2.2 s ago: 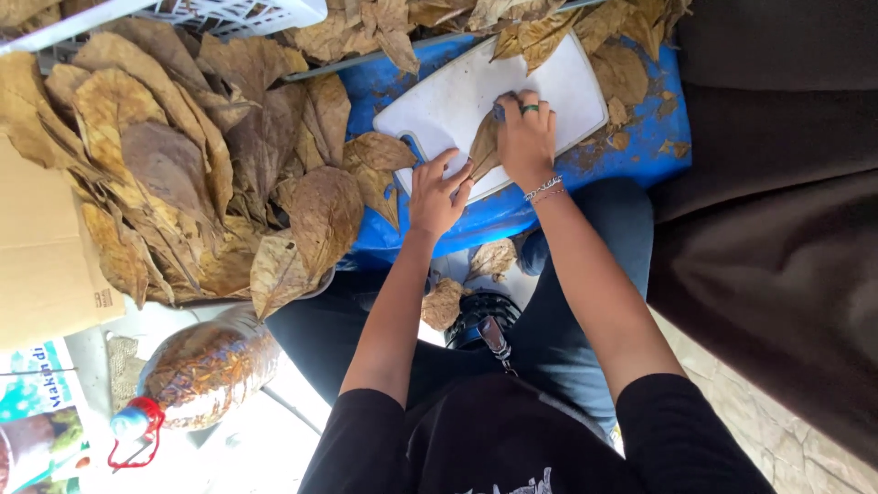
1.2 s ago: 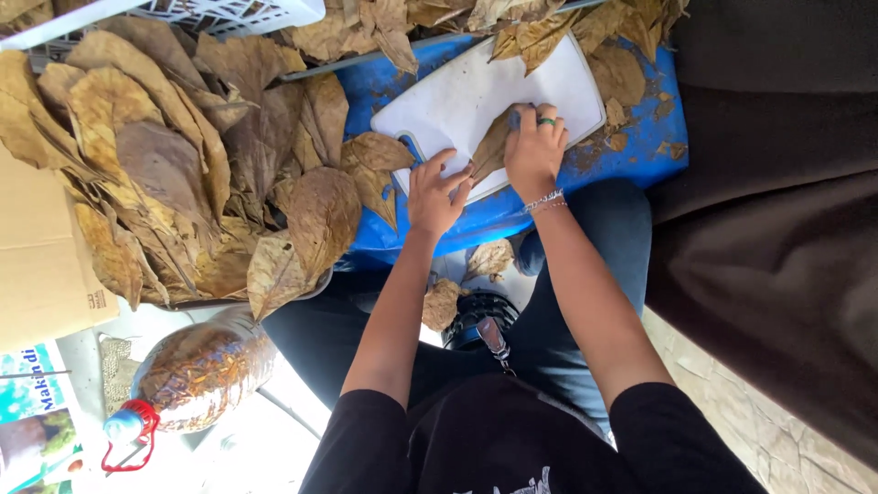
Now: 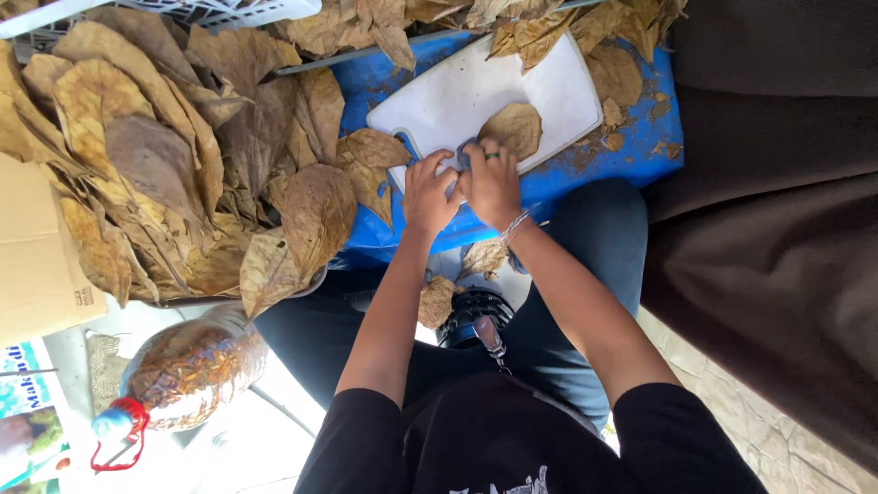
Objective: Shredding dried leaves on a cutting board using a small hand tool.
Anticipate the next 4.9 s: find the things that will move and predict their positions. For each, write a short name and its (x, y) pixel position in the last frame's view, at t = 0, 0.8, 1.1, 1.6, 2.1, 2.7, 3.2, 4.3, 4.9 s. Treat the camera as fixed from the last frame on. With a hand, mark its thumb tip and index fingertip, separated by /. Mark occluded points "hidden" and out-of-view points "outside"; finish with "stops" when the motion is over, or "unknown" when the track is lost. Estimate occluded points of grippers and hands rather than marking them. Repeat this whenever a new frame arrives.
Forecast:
small blue-grey cloth: (466, 154) (493, 135) (507, 119) (516, 117) (508, 103) (549, 79) (537, 147) (529, 142) (529, 143)
small narrow dried leaf: (509, 134) (489, 138) (488, 146) (493, 142) (489, 143) (501, 137) (496, 135) (22, 109) (64, 90)
left hand: (466, 179)/(454, 183) (470, 176)/(457, 181) (471, 177)/(459, 181) (471, 177)/(459, 181) (468, 175)/(457, 182) (468, 178)/(457, 184) (468, 175)/(461, 169) (67, 201)/(39, 207) (113, 151)/(92, 154)
right hand: (466, 176)/(467, 149) (494, 147)/(495, 125) (512, 118)/(531, 99) (517, 129)/(527, 110) (513, 117)/(512, 94) (550, 96)/(555, 72) (542, 147)/(535, 141) (531, 144)/(533, 129) (532, 141)/(530, 133)

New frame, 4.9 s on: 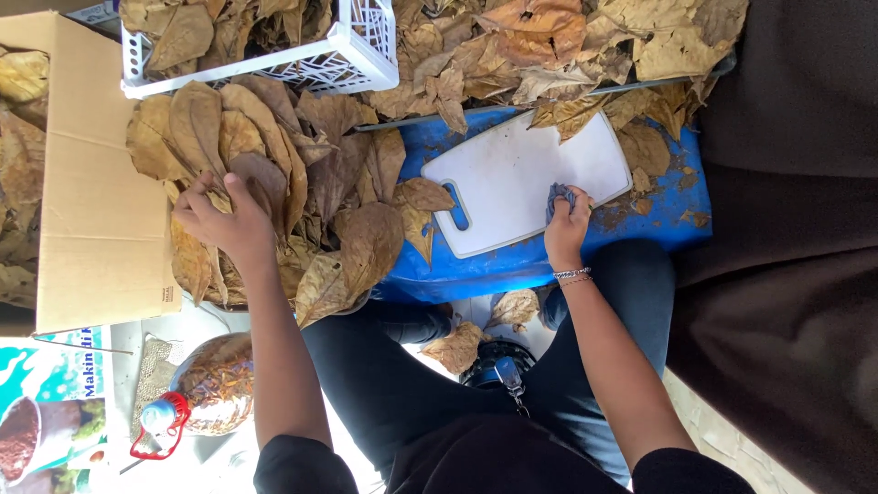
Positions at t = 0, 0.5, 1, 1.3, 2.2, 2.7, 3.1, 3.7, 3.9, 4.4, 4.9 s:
small blue-grey cloth: (558, 199) (554, 191) (544, 189) (542, 190) (580, 178) (555, 194) (492, 227) (487, 226) (541, 188) (520, 199) (516, 194)
broad tan dried leaf: hidden hidden hidden hidden (561, 6) (516, 214) (537, 204) (530, 198) (518, 199) stops
left hand: (228, 174)/(213, 175) (498, 132)/(486, 109) outside outside (484, 71)/(502, 92) (481, 234)/(485, 236) (474, 233)/(471, 226) (475, 239)/(469, 236) stops
right hand: (561, 197)/(559, 191) (555, 190)/(556, 180) (546, 191)/(546, 180) (543, 191)/(542, 182) (585, 174)/(584, 171) (561, 203)/(556, 187) (491, 234)/(491, 225) (491, 238)/(488, 220) (541, 196)/(547, 183) (531, 196)/(542, 180) (538, 189)/(547, 175)

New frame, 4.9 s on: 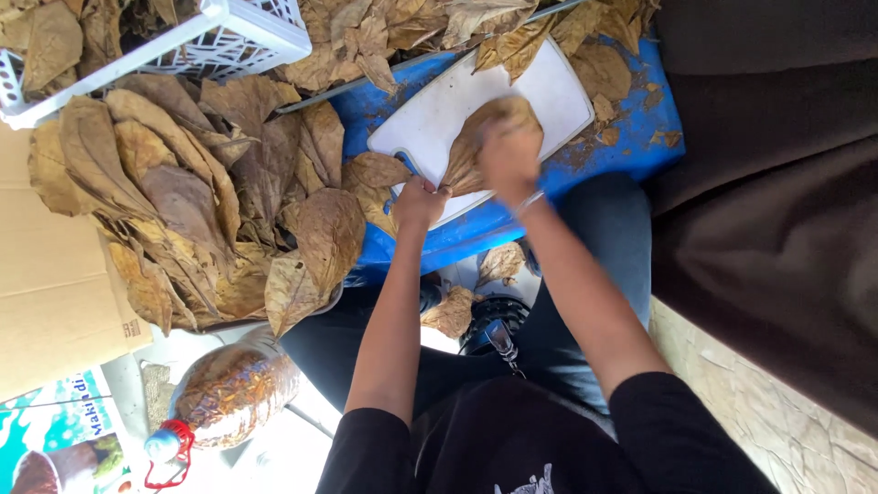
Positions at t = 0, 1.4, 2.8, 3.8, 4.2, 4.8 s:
small blue-grey cloth: (479, 136) (442, 162) (484, 132) (520, 100) (499, 115) (509, 106)
right hand: (502, 125)/(507, 108) (444, 174)/(427, 163) (488, 134)/(480, 108) (526, 120)/(523, 82) (496, 103)/(499, 94) (515, 122)/(516, 99)

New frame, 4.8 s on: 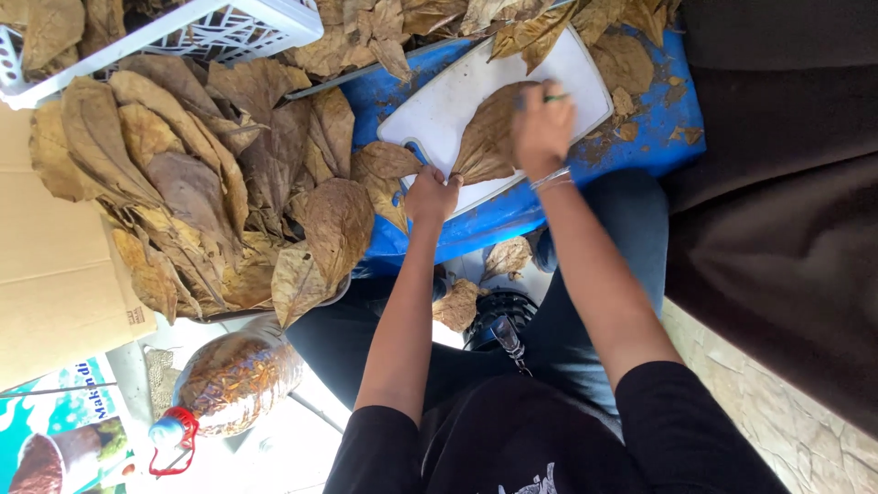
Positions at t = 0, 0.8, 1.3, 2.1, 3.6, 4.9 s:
small blue-grey cloth: (521, 100) (572, 83) (579, 137) (574, 133) (490, 130) (510, 98)
left hand: (457, 177)/(442, 187) (458, 178)/(444, 188) (448, 179)/(449, 179) (461, 187)/(456, 193) (470, 182)/(462, 189) (471, 188)/(467, 163)
right hand: (527, 117)/(528, 93) (570, 83)/(575, 68) (604, 113)/(597, 113) (593, 110)/(585, 110) (494, 142)/(485, 118) (510, 116)/(510, 84)

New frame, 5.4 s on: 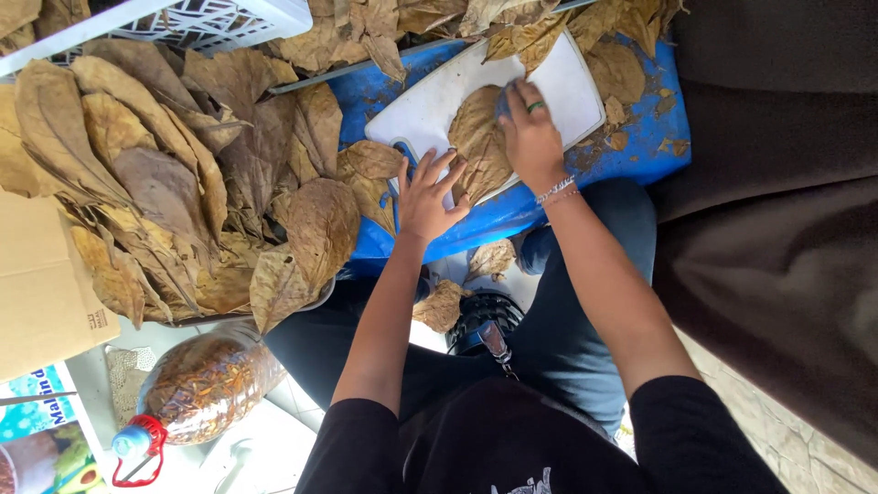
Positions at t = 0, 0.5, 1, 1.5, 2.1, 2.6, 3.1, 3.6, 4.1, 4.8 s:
small blue-grey cloth: (503, 103) (501, 109) (479, 123) (459, 150) (455, 165) (456, 157) (456, 154) (467, 141) (466, 142) (532, 92)
broad tan dried leaf: (481, 139) (486, 145) (503, 134) (512, 133) (512, 133) (512, 134) (512, 132) (514, 132) (514, 132) (494, 142)
left hand: (463, 195)/(463, 164) (458, 193)/(467, 168) (461, 184)/(465, 177) (461, 181)/(456, 182) (457, 177)/(454, 179) stops
right hand: (505, 121)/(507, 87) (499, 119)/(502, 89) (475, 133)/(474, 110) (463, 155)/(454, 135) (458, 179)/(449, 153) (454, 169)/(453, 151) (459, 165)/(454, 155) (470, 141)/(470, 139) (468, 145)/(464, 135) (530, 97)/(553, 75)

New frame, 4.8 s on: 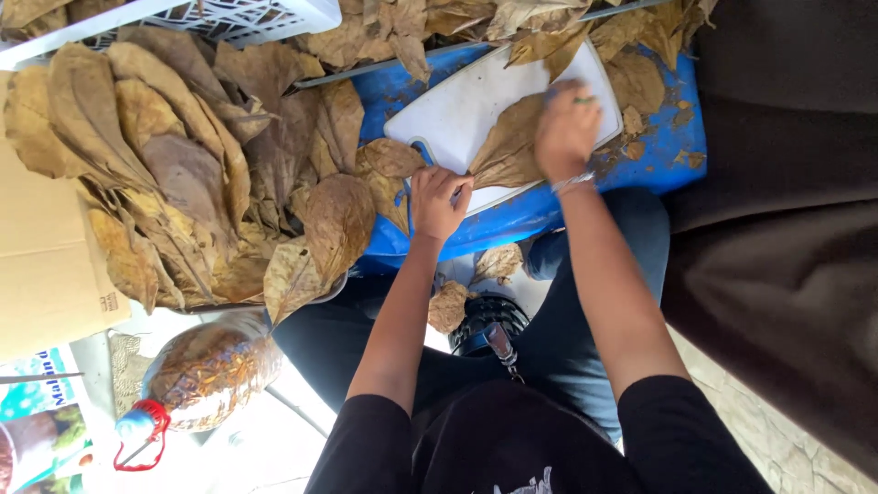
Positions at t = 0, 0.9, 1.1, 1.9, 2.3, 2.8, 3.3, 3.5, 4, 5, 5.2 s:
small blue-grey cloth: (553, 96) (569, 184) (571, 175) (547, 177) (544, 179) (542, 178) (540, 176) (531, 176) (531, 172) stops
broad tan dried leaf: (514, 143) (524, 166) (505, 173) (131, 179) (89, 125) (99, 110) (89, 122) stops
left hand: (471, 180)/(471, 181) (465, 185)/(466, 187) (444, 205)/(447, 203) (92, 263)/(81, 269) (106, 195)/(91, 205) (150, 175)/(121, 176) (127, 173)/(90, 171) (211, 165)/(188, 153) outside outside outside
right hand: (551, 100)/(575, 80) (588, 174)/(573, 173) (582, 174)/(577, 161) (563, 166)/(548, 177) (557, 169)/(545, 167) (553, 171)/(543, 165) (549, 171)/(538, 161) (537, 170)/(531, 161) stops

